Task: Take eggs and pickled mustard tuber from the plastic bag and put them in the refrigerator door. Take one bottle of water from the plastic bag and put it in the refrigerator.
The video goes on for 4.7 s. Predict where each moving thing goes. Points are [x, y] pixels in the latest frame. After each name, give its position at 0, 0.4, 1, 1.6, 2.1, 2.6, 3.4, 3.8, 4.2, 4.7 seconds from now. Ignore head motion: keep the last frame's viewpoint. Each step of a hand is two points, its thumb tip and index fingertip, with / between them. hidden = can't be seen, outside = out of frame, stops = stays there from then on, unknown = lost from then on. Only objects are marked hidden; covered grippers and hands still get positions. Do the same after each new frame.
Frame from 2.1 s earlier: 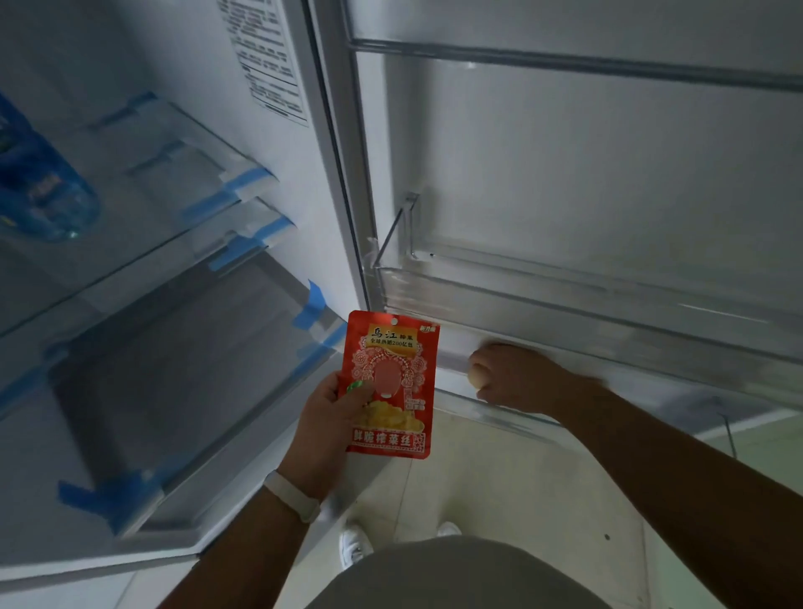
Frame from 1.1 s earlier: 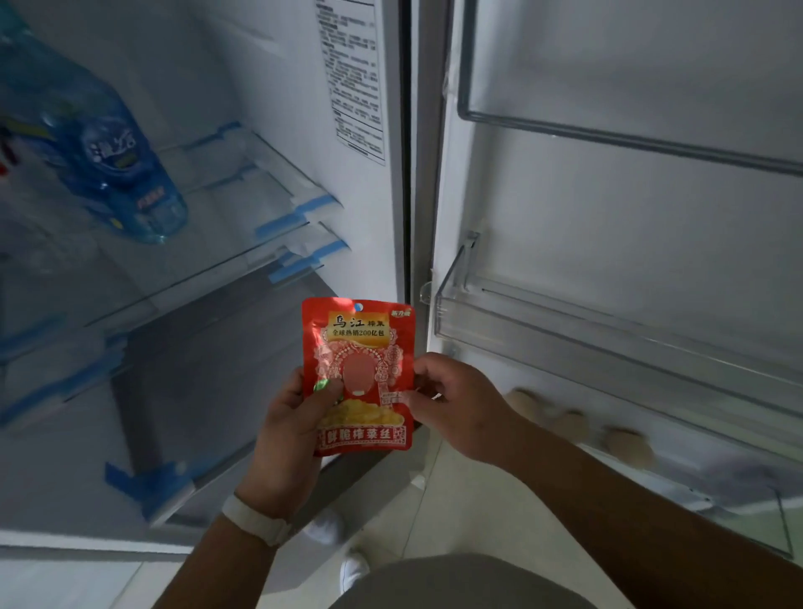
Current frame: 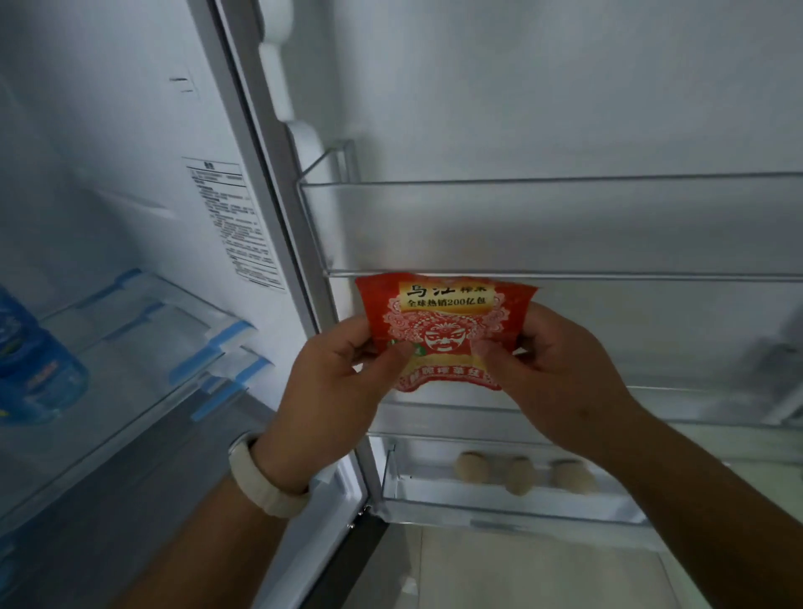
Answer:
red pickled mustard packet: [444, 330] [456, 350] [462, 349] [459, 346] [459, 346] [459, 346] hidden hidden hidden hidden
left hand: [407, 339]/[422, 315] [431, 348]/[431, 323] [439, 355]/[427, 311] [489, 420]/[475, 369] [430, 583]/[438, 495] outside unknown
right hand: [471, 340]/[465, 323] [490, 363]/[480, 358] [502, 347]/[515, 350] [549, 397]/[526, 378] [529, 586]/[536, 535] outside unknown

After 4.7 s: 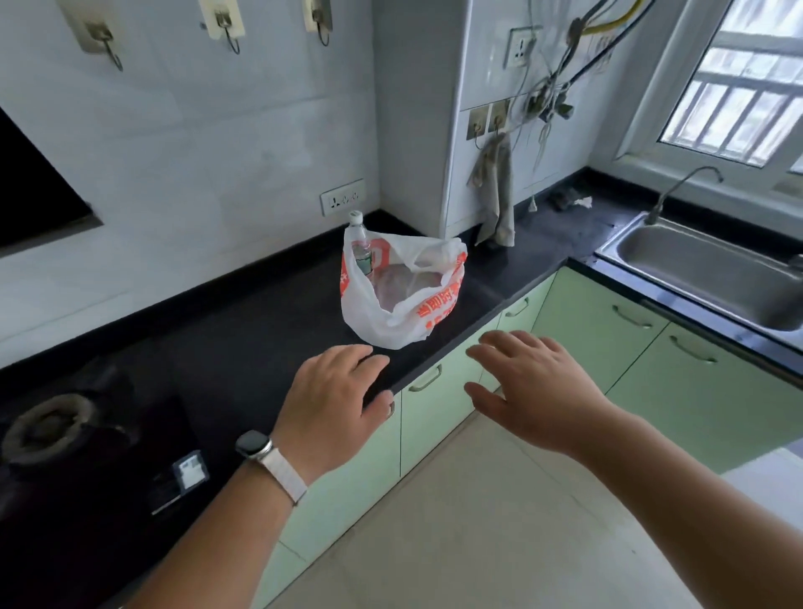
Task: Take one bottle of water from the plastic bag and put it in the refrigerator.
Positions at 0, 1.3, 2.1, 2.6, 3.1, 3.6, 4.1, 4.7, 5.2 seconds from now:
clear water bottle with green label: [360, 252] [360, 252] [360, 248] [362, 248] [378, 219] [382, 183] [348, 238] outside hidden
left hand: [383, 391]/[377, 369] [395, 262]/[382, 251] [378, 243]/[353, 242] [378, 248]/[355, 239] [394, 221]/[373, 210] [405, 182]/[375, 173] [375, 233]/[342, 223] [195, 593]/outside unknown
right hand: [466, 385]/[467, 350] [422, 240]/[414, 236] [376, 255]/[372, 261] [375, 250]/[371, 260] [394, 234]/[385, 244] [394, 216]/[382, 224] [364, 261]/[354, 275] [208, 571]/[191, 605] outside

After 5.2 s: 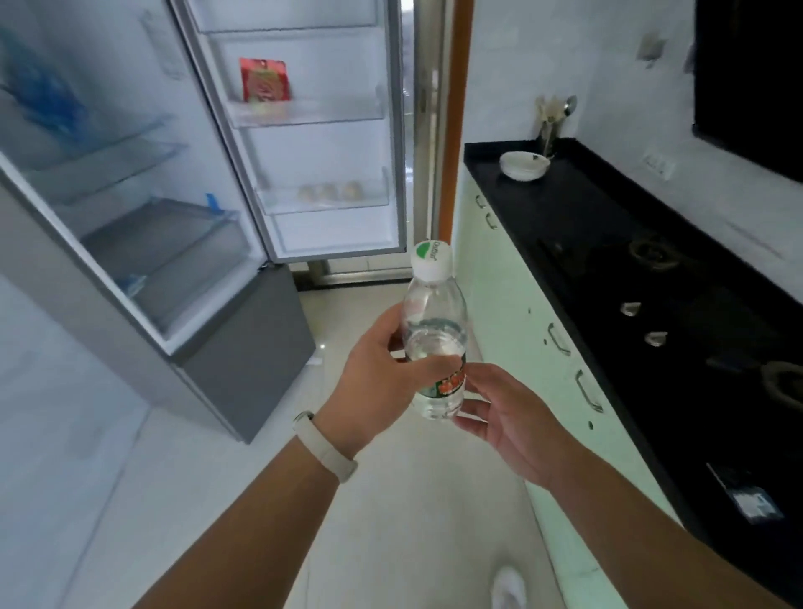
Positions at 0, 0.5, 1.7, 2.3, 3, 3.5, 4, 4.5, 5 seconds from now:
clear water bottle with green label: [435, 337] [374, 246] [242, 149] [152, 139] [100, 94] [35, 64] [15, 83] [19, 98] [21, 99]
left hand: [451, 363]/[437, 319] [394, 259]/[371, 243] [257, 154]/[243, 150] [169, 145]/[153, 139] [116, 98]/[98, 93] [51, 65]/[30, 62] [31, 87]/[14, 75] [34, 97]/[14, 96] [35, 93]/outside
right hand: [462, 373]/[452, 375] [392, 283]/[383, 293] [279, 186]/[272, 195] [187, 169]/[184, 177] [134, 134]/[132, 149] [72, 97]/[67, 114] [54, 109]/[64, 130] [57, 110]/[73, 134] [68, 114]/[66, 118]

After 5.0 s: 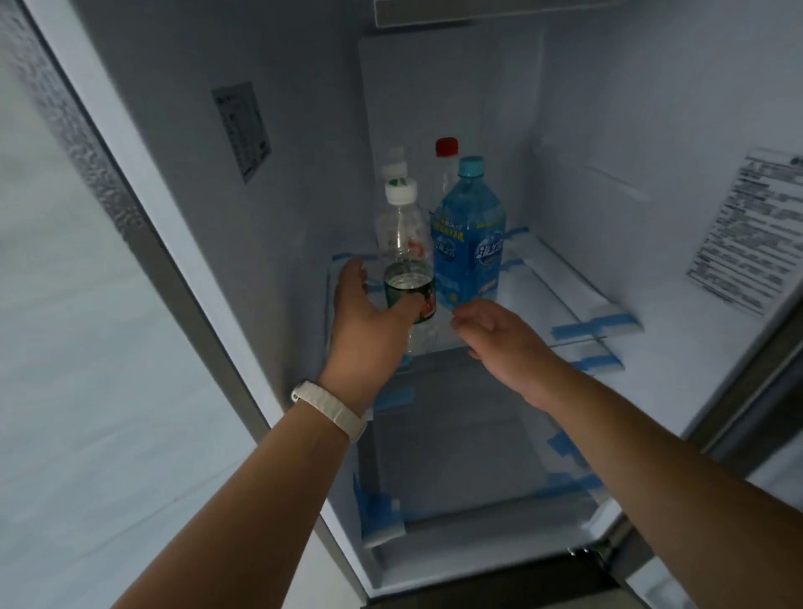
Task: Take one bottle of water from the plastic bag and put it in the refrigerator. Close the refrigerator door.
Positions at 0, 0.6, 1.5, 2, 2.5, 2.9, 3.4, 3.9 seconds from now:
left hand: [421, 290]/[374, 257] [467, 457]/[460, 406] outside unknown
right hand: [451, 319]/[448, 310] [498, 451]/[516, 410] outside unknown

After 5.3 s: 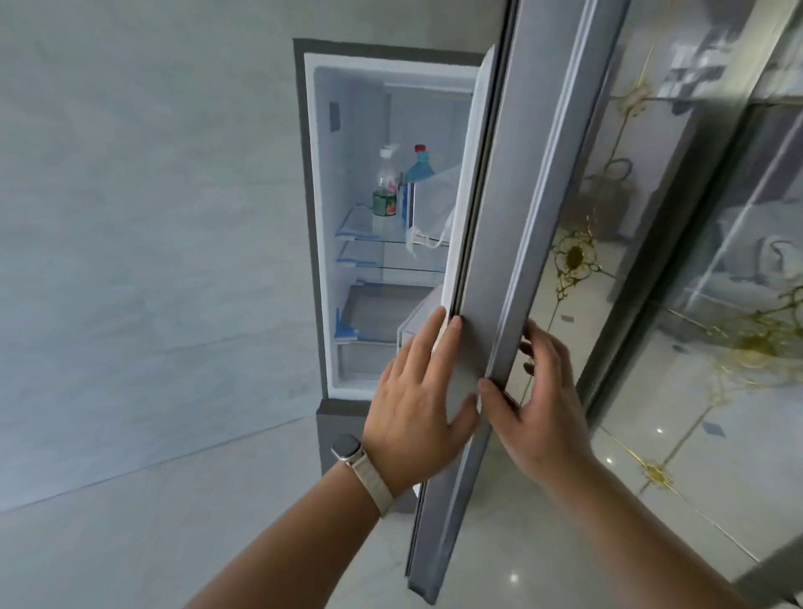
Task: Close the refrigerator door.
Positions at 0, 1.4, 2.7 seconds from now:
gray refrigerator door: [502, 264] [395, 201] [412, 196]
left hand: [479, 394]/[452, 313] [322, 261]/[286, 229] [320, 235]/[298, 203]
right hand: [484, 378]/[525, 321] [353, 257]/[347, 229] [340, 235]/[338, 210]

